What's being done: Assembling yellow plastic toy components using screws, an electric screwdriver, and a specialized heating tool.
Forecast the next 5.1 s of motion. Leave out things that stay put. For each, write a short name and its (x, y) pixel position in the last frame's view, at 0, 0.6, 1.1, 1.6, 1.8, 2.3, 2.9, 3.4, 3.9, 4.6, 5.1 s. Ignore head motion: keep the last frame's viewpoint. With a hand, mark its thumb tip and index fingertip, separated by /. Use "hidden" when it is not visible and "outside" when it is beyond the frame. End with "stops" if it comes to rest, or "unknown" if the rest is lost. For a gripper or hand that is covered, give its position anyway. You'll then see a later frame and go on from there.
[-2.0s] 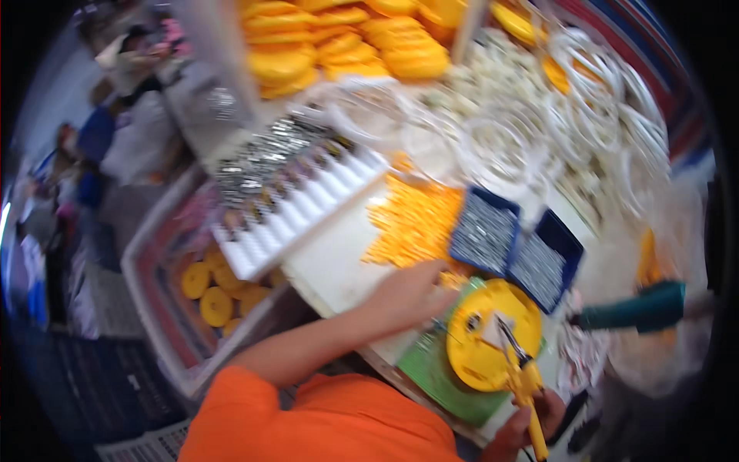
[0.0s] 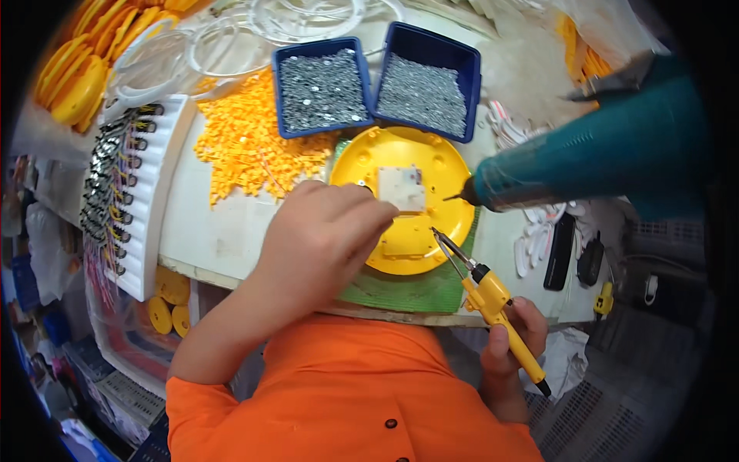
yellow soldering iron: (491, 298) (486, 315) (494, 311) (486, 313) (480, 313) (477, 311) (479, 313) (478, 313) (510, 305) (526, 225) (499, 207)
left hand: (371, 224)/(381, 209) (408, 256)/(415, 246) (408, 273)/(420, 266) (409, 254)/(414, 249) (410, 253)/(415, 249) (410, 253)/(415, 250) (412, 254)/(414, 249) (413, 253)/(414, 251) (412, 250)/(413, 250) (401, 245)/(410, 230) (312, 171)/(293, 150)
right hand: (491, 335)/(517, 304) (486, 343)/(509, 321) (493, 344)/(515, 315) (484, 343)/(510, 321) (479, 341)/(504, 320) (475, 341)/(498, 323) (476, 348)/(503, 322) (476, 342)/(502, 325) (505, 341)/(531, 316) (481, 250)/(503, 228) (465, 238)/(475, 215)

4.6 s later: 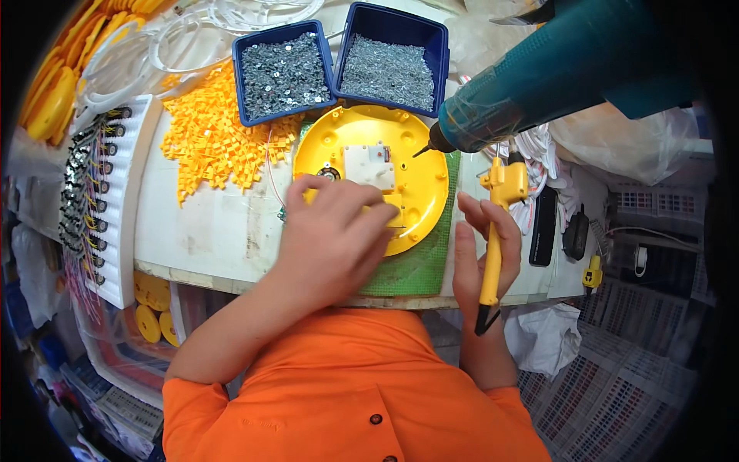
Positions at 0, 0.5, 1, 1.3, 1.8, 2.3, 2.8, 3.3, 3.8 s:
yellow soldering iron: (503, 196) (473, 181) (500, 213) (491, 209) (466, 216) (473, 213) (472, 212) (504, 230) (468, 245)
round yellow toy base with white gearbox: (371, 179) (365, 194) (368, 222) stops
left hand: (372, 227)/(379, 210) (274, 159)/(254, 140) (351, 244)/(356, 219) (382, 270)/(393, 249) (394, 256)/(390, 242) (388, 251)/(385, 240) (397, 261)/(391, 244) (354, 216)/(349, 209) (357, 217)/(353, 209)
right hand: (458, 226)/(479, 201) (440, 216)/(448, 190) (450, 246)/(479, 231) (431, 251)/(472, 227) (418, 260)/(446, 242) (423, 259)/(452, 236) (422, 258)/(451, 236) (522, 251)/(519, 208) (495, 267)/(479, 235)

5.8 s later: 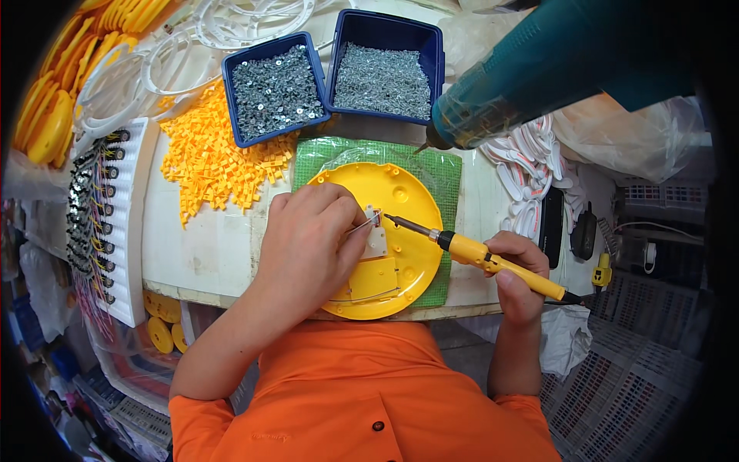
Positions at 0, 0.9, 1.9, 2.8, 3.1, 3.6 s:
yellow soldering iron: (476, 253) (462, 258) (463, 256) (502, 266) (489, 265) (474, 259)
left hand: (362, 232)/(352, 225) (349, 210)/(345, 201) (363, 219)/(357, 217) (345, 212)/(339, 201) (360, 217)/(350, 211) (360, 213)/(351, 205)
right hand: (501, 279)/(486, 245) (486, 285)/(474, 252) (488, 285)/(475, 251) (522, 297)/(514, 257) (503, 292)/(501, 252) (490, 286)/(493, 244)

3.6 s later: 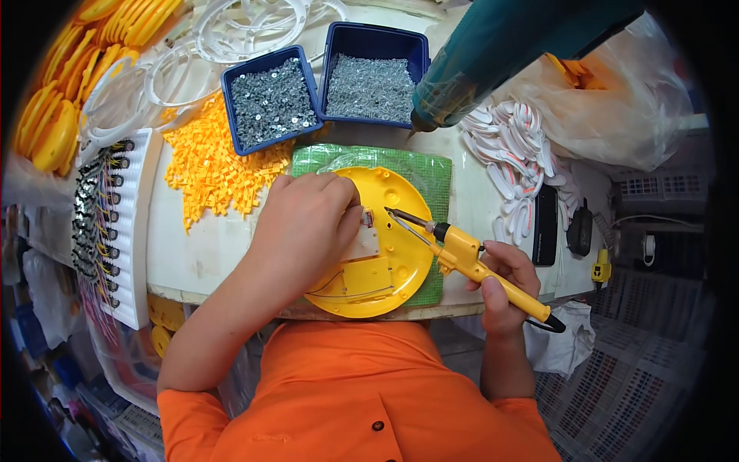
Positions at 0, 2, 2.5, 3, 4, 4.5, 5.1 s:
yellow soldering iron: (466, 256) (459, 255) (462, 254) (463, 255) (563, 255) (611, 287) (615, 266)
left hand: (354, 215)/(345, 208) (357, 219)/(344, 216) (356, 219)/(344, 217) (357, 216)/(342, 220) (304, 227)/(312, 198) (265, 215)/(269, 182) (285, 260)/(285, 225)
right hand: (483, 282)/(484, 241) (482, 286)/(484, 245) (485, 284)/(486, 243) (488, 283)/(488, 243) (569, 284)/(577, 252) (618, 298)/(618, 288) (524, 264)/(523, 249)

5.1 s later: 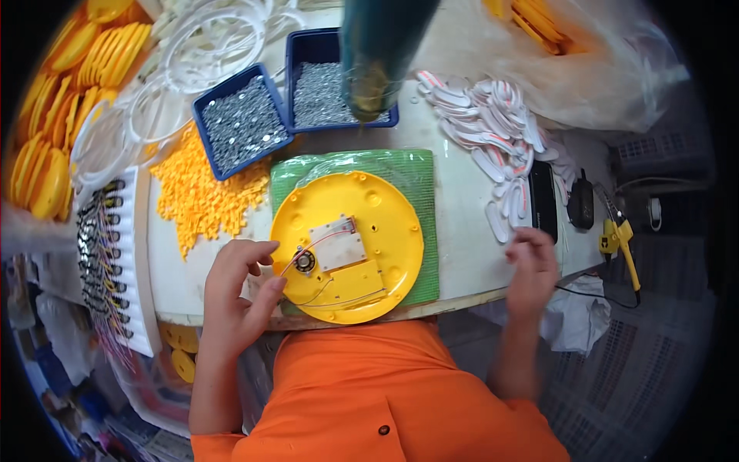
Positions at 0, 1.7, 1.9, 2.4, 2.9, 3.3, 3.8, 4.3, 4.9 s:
round yellow toy base with white gearbox: (348, 247) (334, 254) (332, 254) (336, 253) (330, 255) (337, 254) stops
small yellow plastic switch cap: hidden (186, 247) (243, 259) (289, 268) (285, 275) (281, 280) (287, 276) hidden hidden
left hand: (272, 280)/(266, 247) (194, 246)/(183, 242) (242, 265)/(241, 258) (283, 274)/(290, 271) (290, 288)/(282, 260) (267, 280)/(264, 255) (281, 275)/(279, 254) (278, 280)/(290, 257) (275, 280)/(290, 259)
right hand: (518, 248)/(515, 232) (300, 292)/(273, 273) (297, 282)/(282, 264) (304, 286)/(287, 268) (303, 296)/(273, 247) (307, 285)/(287, 266) (304, 285)/(287, 248) (362, 277)/(349, 234) (347, 278)/(345, 231)

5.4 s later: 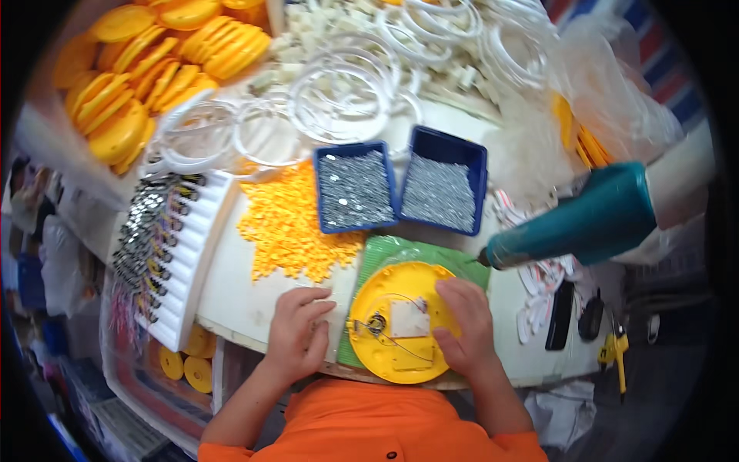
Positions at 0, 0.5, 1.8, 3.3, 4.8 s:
round yellow toy base with white gearbox: (406, 322) (419, 321) (416, 309) (416, 309) (407, 318)
left hand: (323, 325)/(331, 306) (375, 350)/(372, 310) (344, 389)/(343, 370) (373, 367)/(374, 365) (347, 317)/(367, 301)
right hand: (427, 333)/(437, 291) (455, 286)/(453, 263) (495, 258)/(480, 245) (522, 310)/(521, 296) (460, 342)/(464, 318)

